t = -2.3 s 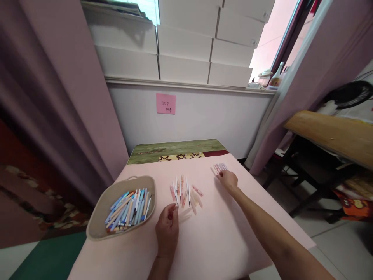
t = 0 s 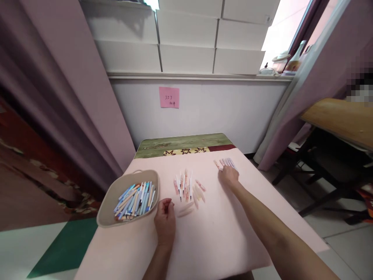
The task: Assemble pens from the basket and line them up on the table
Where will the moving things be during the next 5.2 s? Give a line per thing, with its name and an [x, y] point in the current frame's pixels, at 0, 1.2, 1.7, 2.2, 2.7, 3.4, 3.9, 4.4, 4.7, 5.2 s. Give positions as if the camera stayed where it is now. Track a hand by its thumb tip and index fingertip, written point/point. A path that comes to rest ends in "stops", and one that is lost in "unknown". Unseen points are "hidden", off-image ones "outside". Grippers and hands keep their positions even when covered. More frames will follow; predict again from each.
white pen refill: [191, 186] [191, 186] [191, 186] [191, 186] [191, 186] [194, 179] [224, 171] [240, 173] [226, 167] [211, 172]
pink patterned pen barrel: [200, 185] [200, 185] [200, 185] [200, 185] [200, 185] [200, 185] [200, 185] [207, 181] [181, 184] [180, 183]
left hand: [172, 203]/[171, 201] [174, 200]/[173, 199] [175, 199]/[174, 198] [176, 199]/[175, 198] [176, 199]/[175, 199] [176, 201]/[175, 199] [194, 186]/[197, 184] [206, 179]/[208, 182] [178, 179]/[177, 183] [180, 178]/[177, 180]
right hand: [222, 170]/[223, 170] [194, 170]/[198, 172] [222, 167]/[224, 169] [226, 164]/[227, 167] [199, 177]/[200, 180] [199, 170]/[199, 174] [228, 167]/[226, 170] [239, 172]/[237, 172] [224, 166]/[221, 169] [211, 171]/[208, 174]

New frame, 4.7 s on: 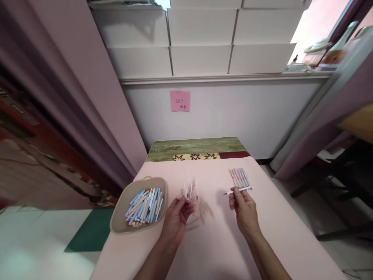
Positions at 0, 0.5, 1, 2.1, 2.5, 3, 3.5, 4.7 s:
white pen refill: [237, 191] [218, 202] [194, 206] [174, 223] [179, 225] [179, 219] [187, 207] [178, 206]
pink patterned pen barrel: [188, 200] [186, 202] [178, 201] [172, 223] [176, 224] [176, 219] [179, 205] [168, 201]
translucent pen front section: [191, 220] [191, 220] [191, 220] [191, 220] [192, 220] [193, 220] [210, 212] [204, 212]
left hand: [185, 199]/[183, 202] [187, 202]/[184, 202] [176, 198]/[175, 201] [174, 223]/[173, 222] [175, 225]/[175, 223] [175, 221]/[175, 219] [178, 204]/[179, 205] [172, 200]/[172, 201]
right hand: [236, 189]/[232, 190] [221, 200]/[217, 200] [204, 211]/[203, 213] [215, 209]/[214, 211] [197, 231]/[195, 229] [196, 227]/[197, 228] [217, 218]/[216, 217] [207, 219]/[206, 213]

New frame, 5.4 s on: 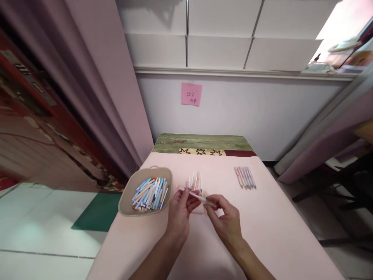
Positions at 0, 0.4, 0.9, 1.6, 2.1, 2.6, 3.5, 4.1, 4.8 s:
pink patterned pen barrel: [184, 190] [186, 192] [184, 191] [185, 190] [183, 189] [193, 199] [235, 173] [236, 177] [236, 177]
translucent pen front section: [204, 200] [201, 200] [203, 202] [201, 200] [199, 200] [200, 211] [226, 193] [238, 185] [238, 185]
white pen refill: hidden hidden hidden hidden hidden [201, 182] [201, 182] [213, 185] [228, 188]
left hand: [190, 188]/[190, 191] [192, 190]/[193, 192] [190, 190]/[190, 192] [191, 189]/[191, 191] [192, 190]/[192, 191] [198, 199]/[197, 199] [184, 216]/[183, 209] [184, 217]/[183, 210] [188, 195]/[191, 193]
right hand: [208, 205]/[208, 202] [209, 204]/[208, 210] [207, 207]/[209, 200] [206, 207]/[209, 204] [205, 206]/[207, 211] [205, 217]/[204, 218] [236, 181]/[237, 181] [202, 184]/[204, 182] [225, 197]/[227, 197]

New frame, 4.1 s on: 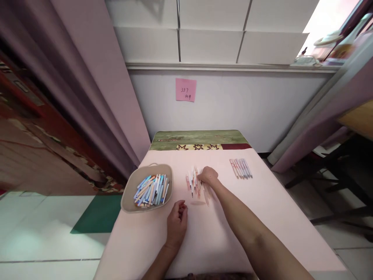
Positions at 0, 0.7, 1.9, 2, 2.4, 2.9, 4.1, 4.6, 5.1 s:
white pen refill: [212, 176] [227, 178] [212, 185] [211, 187] [182, 182] [173, 186] [180, 185] [182, 188] [183, 188]
pink patterned pen barrel: [188, 182] [188, 181] [190, 182] [191, 184] [172, 185] [166, 188] [167, 183] stops
translucent pen front section: [198, 203] [198, 203] [198, 203] [198, 203] [198, 203] [197, 204] [204, 192] stops
left hand: [186, 209]/[185, 203] [189, 189]/[191, 187] [197, 180]/[199, 185] [199, 183]/[200, 188] [174, 184]/[174, 184] [166, 189]/[167, 186] [177, 182]/[177, 183] [181, 184]/[180, 186] [181, 184]/[182, 186]
right hand: [202, 178]/[203, 175] [225, 187]/[226, 187] [221, 192]/[220, 194] [219, 193]/[217, 194] [209, 188]/[209, 188] [204, 204]/[202, 204] [210, 197]/[209, 194] stops

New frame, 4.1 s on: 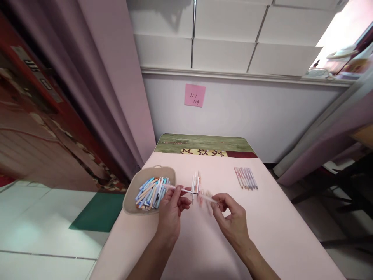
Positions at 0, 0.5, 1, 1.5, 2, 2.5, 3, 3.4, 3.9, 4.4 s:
pink patterned pen barrel: [171, 187] [174, 189] [174, 188] [183, 190] [184, 190] [184, 187] [186, 189] [187, 190] [190, 190] [219, 179]
translucent pen front section: [209, 199] [209, 202] [209, 202] [205, 199] [204, 199] [204, 199] [204, 199] [204, 199] [204, 203] [226, 189]
left hand: [183, 187]/[182, 188] [186, 189]/[185, 191] [186, 189]/[186, 191] [195, 193]/[195, 196] [197, 193]/[197, 195] [197, 191]/[197, 193] [198, 192]/[199, 193] [200, 193]/[199, 194] [201, 194]/[200, 196] [200, 205]/[196, 199]
right hand: [215, 205]/[214, 202] [213, 207]/[212, 203] [213, 206]/[212, 203] [213, 204]/[212, 202] [212, 204]/[212, 198] [210, 205]/[212, 204] [214, 201]/[212, 213] [214, 202]/[212, 213] [208, 207]/[209, 212] [229, 191]/[228, 193]

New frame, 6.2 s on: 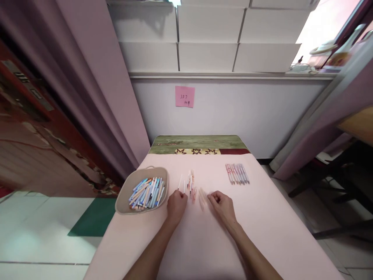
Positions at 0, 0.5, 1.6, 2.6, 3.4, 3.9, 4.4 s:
white pen refill: [184, 187] [188, 204] [168, 213] [186, 207] [177, 204] stops
translucent pen front section: [206, 196] [207, 199] [195, 225] [191, 215] [181, 212] stops
left hand: [184, 195]/[184, 197] [191, 211]/[190, 215] [175, 215]/[173, 217] [194, 217]/[193, 209] [183, 212]/[181, 214] stops
right hand: [210, 195]/[211, 202] [213, 205]/[212, 207] [196, 237]/[197, 235] [192, 220]/[190, 219] [184, 182]/[186, 180] unknown

